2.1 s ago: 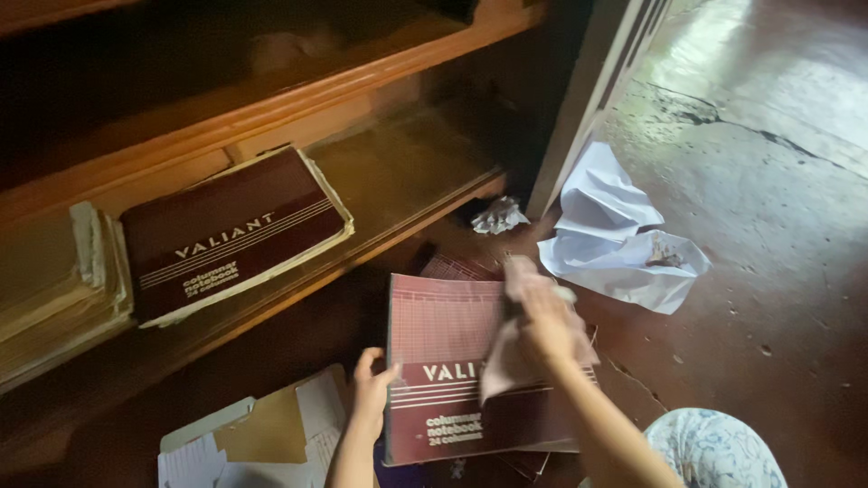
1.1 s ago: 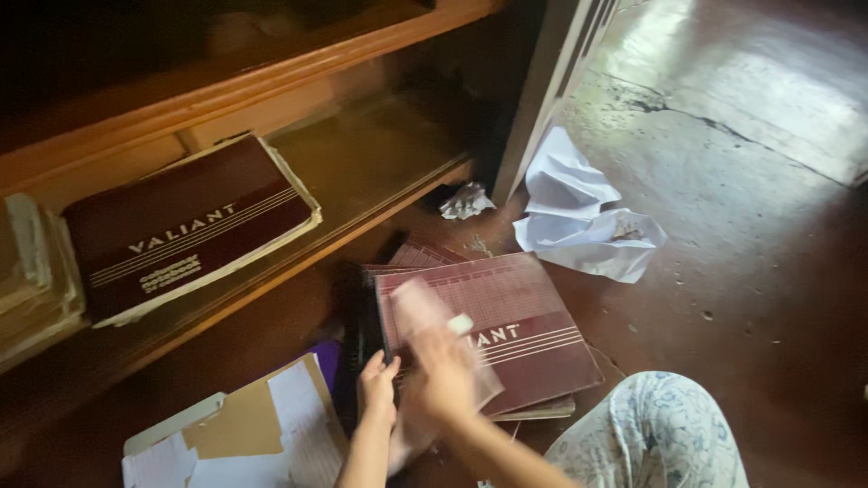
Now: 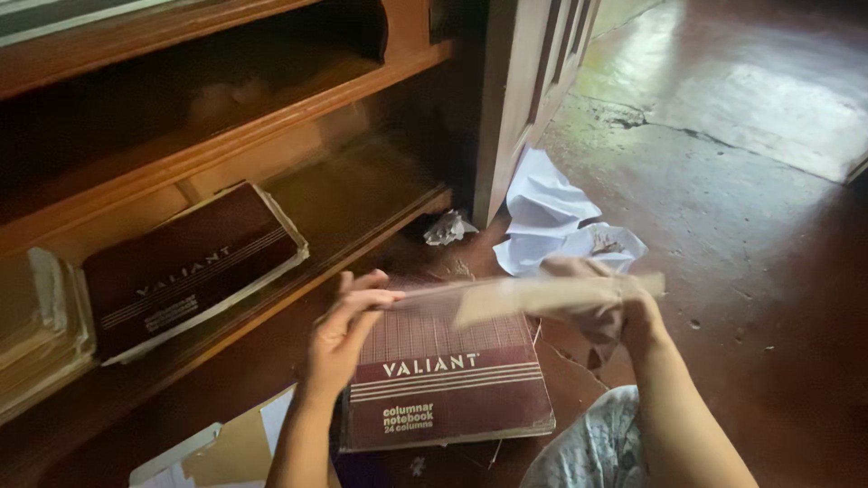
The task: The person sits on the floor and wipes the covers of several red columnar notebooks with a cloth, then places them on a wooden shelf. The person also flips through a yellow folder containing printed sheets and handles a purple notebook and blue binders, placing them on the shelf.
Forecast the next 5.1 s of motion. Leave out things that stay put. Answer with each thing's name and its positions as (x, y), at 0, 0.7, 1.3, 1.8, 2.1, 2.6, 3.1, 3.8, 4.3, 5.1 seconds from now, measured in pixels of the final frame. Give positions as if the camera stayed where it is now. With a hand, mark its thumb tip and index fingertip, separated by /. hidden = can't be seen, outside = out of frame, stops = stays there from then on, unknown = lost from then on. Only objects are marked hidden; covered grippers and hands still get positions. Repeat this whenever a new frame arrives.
pale pink cloth: (597, 305) (483, 333) (505, 322) (444, 391) (528, 365) (537, 373) (537, 391) stops
red Valiant 24-column notebook: (509, 294) (449, 386) (449, 379) (452, 369) (450, 370) (423, 374) (416, 306) (425, 265) (428, 288) (316, 316)
left hand: (382, 313)/(390, 304) (377, 405)/(360, 387) (378, 401)/(365, 385) (369, 397)/(356, 382) (374, 397)/(356, 377) (314, 399)/(327, 382) (308, 327)/(322, 304) (341, 308)/(340, 312) (358, 337)/(350, 332) (240, 379)/(238, 376)
right hand: (612, 280)/(594, 279) (471, 335)/(476, 293) (488, 307)/(502, 280) (438, 386)/(434, 345) (497, 343)/(514, 316) (533, 399)/(494, 333) (506, 385)/(482, 345) (513, 271)/(511, 258) (520, 286)/(517, 269) (410, 299)/(402, 283)

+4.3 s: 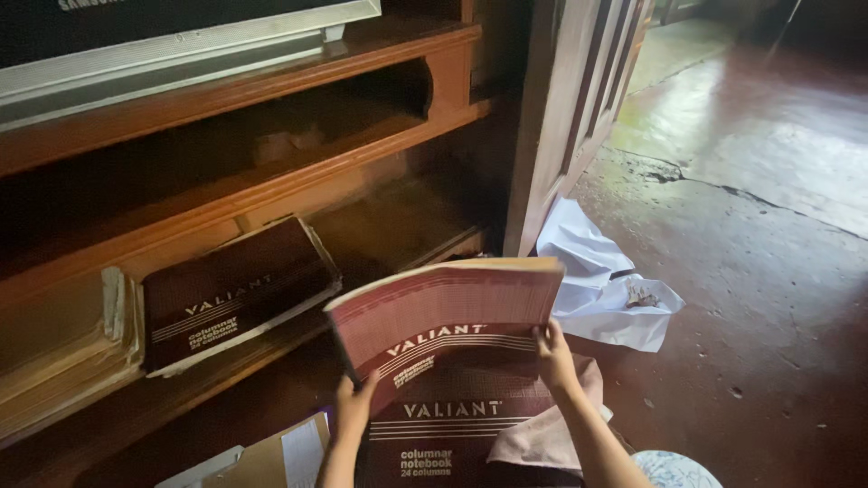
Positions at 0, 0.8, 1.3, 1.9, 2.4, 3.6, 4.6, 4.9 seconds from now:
pale pink cloth: (542, 431) (542, 431) hidden hidden hidden (562, 396) (519, 354) (503, 362)
red Valiant 24-column notebook: (445, 325) (323, 343) (260, 316) (224, 292) (225, 283) (238, 292) stops
left hand: (376, 369)/(370, 364) (265, 401)/(264, 398) (209, 410)/(215, 410) (236, 373)/(193, 368) (268, 369)/(237, 357) (395, 415)/(368, 395) (406, 435)/(402, 418) (404, 436)/(401, 421)
right hand: (534, 329)/(532, 312) (426, 335)/(419, 319) (362, 318)/(367, 316) (301, 351)/(295, 315) (263, 364)/(260, 329) (541, 379)/(551, 361) (485, 361)/(495, 337) (409, 390)/(412, 356)

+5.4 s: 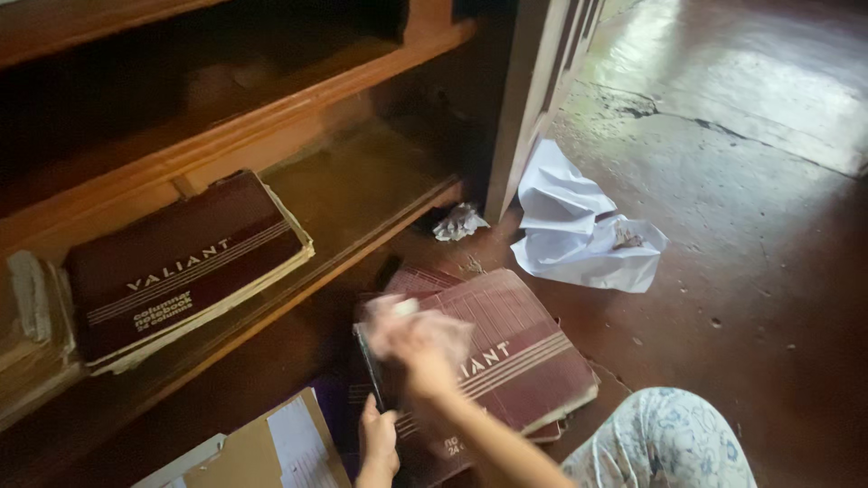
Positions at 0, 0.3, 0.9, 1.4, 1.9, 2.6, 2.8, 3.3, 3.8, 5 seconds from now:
pale pink cloth: (418, 336) (501, 307) (517, 335) (649, 306) (510, 329) (482, 316) (365, 361) (491, 272) (557, 323) (667, 387)
red Valiant 24-column notebook: (475, 369) (460, 371) (456, 364) (503, 270) (420, 354) (463, 356) (471, 343) (450, 357) (447, 364) (457, 327)
left hand: (399, 410)/(394, 384) (397, 400)/(385, 384) (397, 387)/(388, 368) (420, 341)/(429, 324) (381, 399)/(361, 389) (409, 410)/(391, 373) (394, 387)/(397, 375) (411, 410)/(377, 380) (391, 408)/(359, 370) (344, 423)/(330, 387)
right hand: (428, 360)/(409, 334) (504, 330)/(488, 296) (512, 357)/(509, 316) (643, 293)/(625, 251) (520, 315)/(496, 283) (479, 341)/(480, 294) (390, 383)/(365, 352) (492, 279)/(492, 260) (560, 334)/(542, 299) (547, 296)/(547, 276)

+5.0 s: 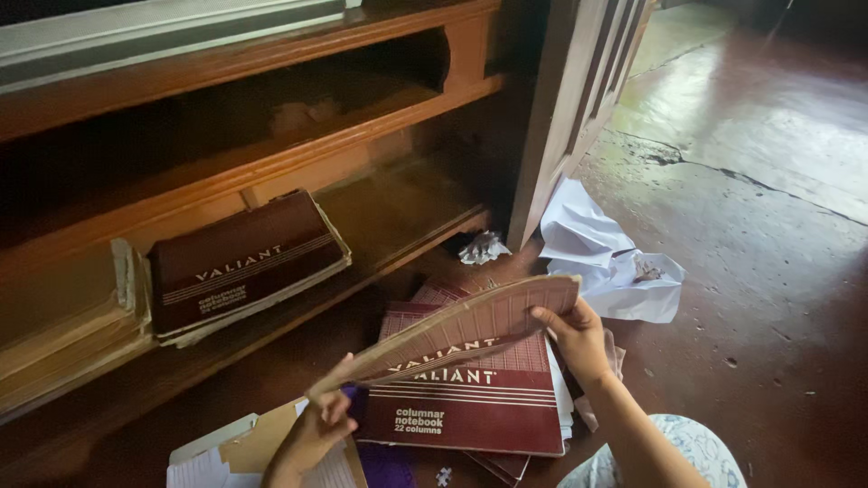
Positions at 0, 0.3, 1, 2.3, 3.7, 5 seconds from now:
pale pink cloth: (604, 373) (604, 373) (604, 373) (604, 373) (604, 373) (576, 348)
red Valiant 24-column notebook: (454, 332) (449, 330) (438, 311) (242, 261) (227, 256) (241, 261)
left hand: (349, 411)/(341, 381) (365, 378)/(363, 372) (373, 380)/(370, 372) (178, 382)/(207, 362) (213, 356)/(218, 341) (382, 405)/(381, 401)
right hand: (539, 314)/(540, 297) (541, 297)/(546, 282) (518, 322)/(517, 312) (342, 300)/(338, 310) (321, 295)/(325, 300) (564, 346)/(563, 328)

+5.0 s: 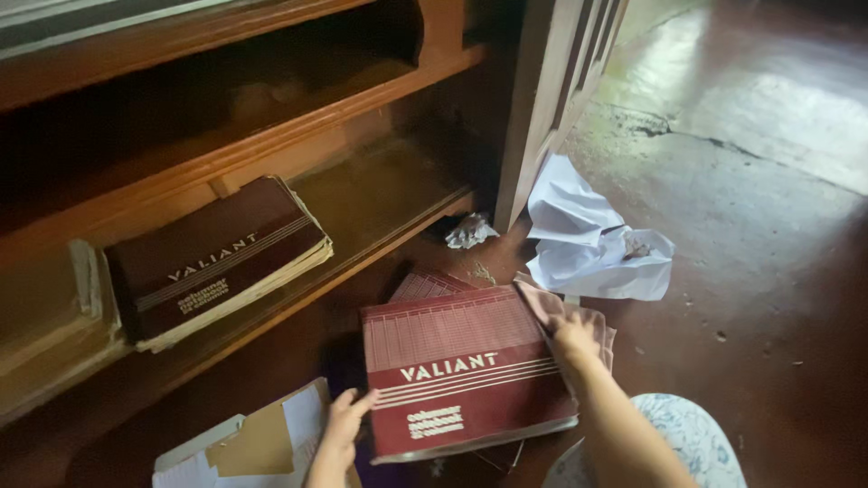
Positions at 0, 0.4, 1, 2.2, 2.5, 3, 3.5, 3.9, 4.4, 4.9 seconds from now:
pale pink cloth: (570, 325) (458, 369) (493, 358) (579, 353) stops
red Valiant 22-column notebook: (464, 369) (467, 379) (464, 373) (433, 322) (422, 262) (427, 315) (429, 331) (423, 323) (426, 349) (432, 360)
left hand: (374, 395)/(373, 391) (390, 400)/(392, 391) (403, 407)/(398, 401) (353, 364)/(353, 349) (345, 347)/(343, 340) (354, 364)/(352, 361) (362, 384)/(350, 359) (361, 374)/(350, 356) (366, 373)/(363, 376) (409, 396)/(354, 364)
right hand: (556, 325)/(554, 306) (467, 345)/(456, 359) (484, 327)/(471, 297) (512, 284)/(511, 270) (519, 262)/(519, 249) (516, 304)/(517, 293) (501, 332)/(511, 299) (506, 310)/(514, 286) (498, 328)/(512, 304) (525, 335)/(514, 319)

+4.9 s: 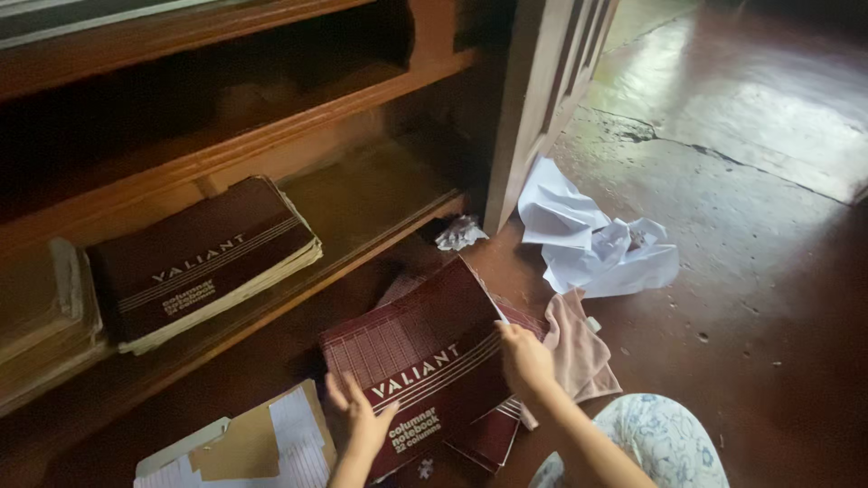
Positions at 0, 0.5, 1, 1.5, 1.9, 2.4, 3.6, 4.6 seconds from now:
red Valiant 22-column notebook: (418, 366) (430, 355) (410, 367) (386, 368) (345, 382) (407, 352) (342, 407) (325, 400)
loose white paper sheet: hidden (400, 356) (388, 374) (322, 384) (242, 411) (354, 340) (384, 389) (425, 378)
left hand: (395, 402)/(340, 371) (393, 379)/(398, 401) (382, 378)/(382, 396) (283, 385)/(282, 385) (173, 413)/(160, 408) (346, 319)/(340, 318) (297, 398)/(288, 380) (412, 351)/(383, 322)
right hand: (509, 339)/(498, 323) (411, 438)/(408, 397) (479, 329)/(467, 342) (496, 340)/(492, 339) (490, 343)/(490, 337) (450, 337)/(455, 312) (425, 414)/(418, 351) (478, 381)/(472, 384)

